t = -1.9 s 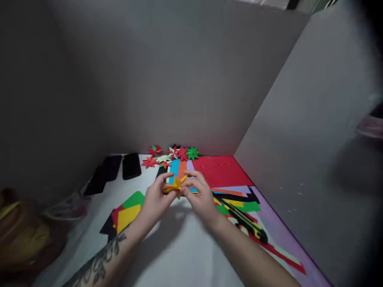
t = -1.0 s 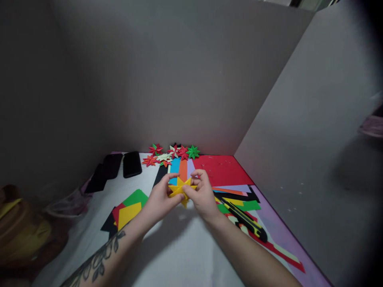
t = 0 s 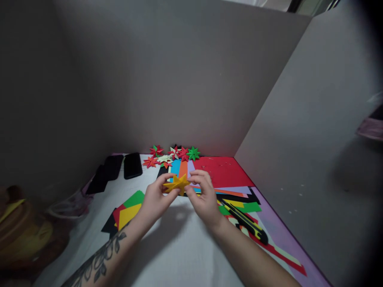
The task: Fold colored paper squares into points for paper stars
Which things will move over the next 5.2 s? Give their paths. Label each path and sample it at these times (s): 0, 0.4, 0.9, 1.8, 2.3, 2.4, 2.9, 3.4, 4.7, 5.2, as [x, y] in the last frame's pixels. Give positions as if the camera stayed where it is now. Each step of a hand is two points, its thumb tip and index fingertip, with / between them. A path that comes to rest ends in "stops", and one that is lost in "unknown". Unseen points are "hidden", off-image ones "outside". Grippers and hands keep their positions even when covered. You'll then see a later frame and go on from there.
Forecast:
right hand: [188, 185]/[188, 182] [184, 188]/[183, 189] [186, 186]/[184, 190] [186, 185]/[184, 186] [185, 186]/[185, 191] [183, 186]/[185, 188] [186, 184]/[190, 175] [187, 185]/[188, 179] [184, 191]/[179, 190] [185, 193]/[181, 190]

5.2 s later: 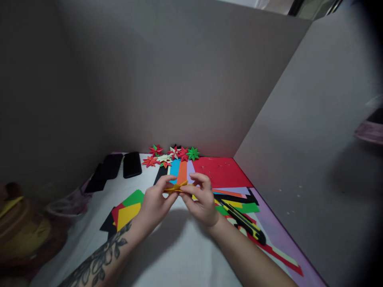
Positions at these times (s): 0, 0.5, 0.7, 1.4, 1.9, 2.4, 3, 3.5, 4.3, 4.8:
left hand: [176, 191]/[175, 180] [178, 193]/[176, 179] [179, 193]/[176, 180] [174, 191]/[175, 180] [175, 191]/[177, 184] [176, 189]/[179, 191] [177, 189]/[177, 191] [178, 192]/[175, 179] [181, 192]/[176, 182] [177, 184]/[171, 178]
right hand: [184, 193]/[180, 190] [187, 192]/[181, 193] [186, 193]/[181, 194] [185, 192]/[181, 193] [185, 189]/[183, 193] [184, 189]/[181, 192] [185, 191]/[180, 188] [186, 189]/[181, 191] [183, 188]/[190, 174] [182, 188]/[187, 174]

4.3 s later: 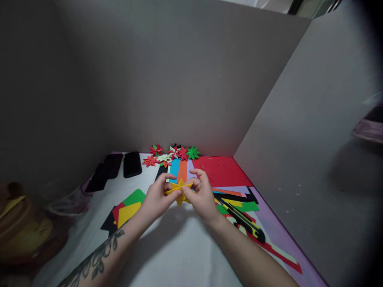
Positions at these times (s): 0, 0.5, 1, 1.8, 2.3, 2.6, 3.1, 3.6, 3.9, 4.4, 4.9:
yellow paper star: [180, 191] [179, 186] [178, 187] [178, 185] [177, 186] [177, 187] [180, 179] [175, 180] [179, 182] [172, 183] [173, 183]
left hand: [181, 191]/[176, 181] [177, 183]/[171, 178] [175, 183]/[166, 179] [175, 184]/[169, 178] [179, 186]/[170, 176] [180, 187]/[171, 174] [170, 174]/[167, 169] [174, 180]/[169, 170] [179, 185]/[175, 175] [174, 184]/[167, 176] [176, 185]/[168, 175]
right hand: [183, 187]/[190, 173] [182, 187]/[187, 173] [179, 190]/[185, 176] [183, 186]/[188, 176] [180, 187]/[186, 177] [180, 187]/[186, 179] [188, 180]/[192, 176] [191, 180]/[190, 171] [179, 187]/[184, 177] [178, 191]/[183, 180] [187, 183]/[189, 177]

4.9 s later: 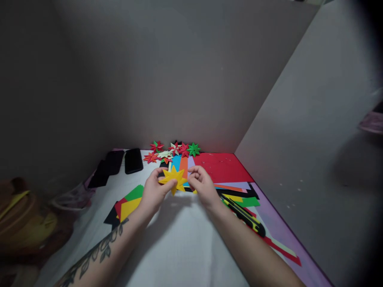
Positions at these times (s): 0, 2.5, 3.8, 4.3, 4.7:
yellow paper star: [174, 179] [178, 152] stops
yellow paper square: hidden hidden [167, 206] [163, 218] [170, 219]
yellow paper square: hidden [129, 215] [167, 206] [163, 217] [169, 220]
left hand: [177, 180]/[169, 171] [211, 254]/[237, 240] [162, 210]/[157, 207] [161, 213]/[158, 205] [164, 218]/[163, 215]
right hand: [188, 179]/[190, 173] [176, 221]/[171, 214] [184, 222]/[172, 210] [176, 221]/[171, 223] [175, 213]/[180, 217]

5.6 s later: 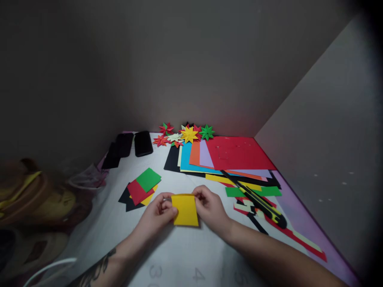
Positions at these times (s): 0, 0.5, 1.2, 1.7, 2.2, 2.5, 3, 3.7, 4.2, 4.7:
yellow paper square: [185, 197] [193, 187] [178, 205] [181, 206] [182, 208] [182, 209] [184, 210] [182, 204] stops
yellow paper square: [185, 211] [145, 199] [138, 201] stops
left hand: [180, 207]/[175, 197] [147, 183]/[142, 175] [175, 202]/[172, 196] [177, 207]/[175, 205] [179, 212]/[175, 220] [180, 213]/[175, 222] [179, 214]/[175, 223] [175, 205]/[172, 207] [173, 204]/[168, 209] [172, 205]/[165, 211]
right hand: [192, 199]/[193, 198] [201, 185]/[201, 186] [189, 203]/[185, 204] [187, 200]/[191, 203] [188, 203]/[194, 205] [188, 203]/[194, 206] [188, 203]/[194, 205] [189, 201]/[189, 193] [190, 199]/[194, 194] [190, 201]/[194, 194]

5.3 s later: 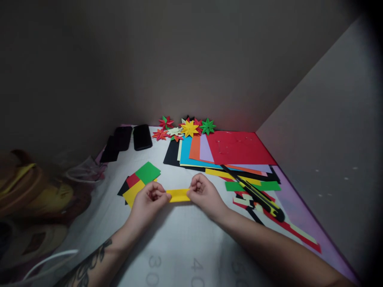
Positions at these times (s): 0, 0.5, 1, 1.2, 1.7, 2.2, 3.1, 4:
left hand: [172, 194]/[163, 193] [174, 198]/[166, 197] [168, 200]/[172, 198] [169, 204]/[179, 202] [169, 202]/[179, 202] [166, 202]/[178, 202] [167, 212]/[174, 210] [168, 207]/[177, 201]
right hand: [188, 193]/[193, 187] [185, 195]/[182, 191] [184, 195]/[179, 194] [184, 196]/[178, 195] [188, 204]/[179, 203] [184, 212]/[176, 208] [190, 218]/[179, 208] [189, 197]/[185, 200]

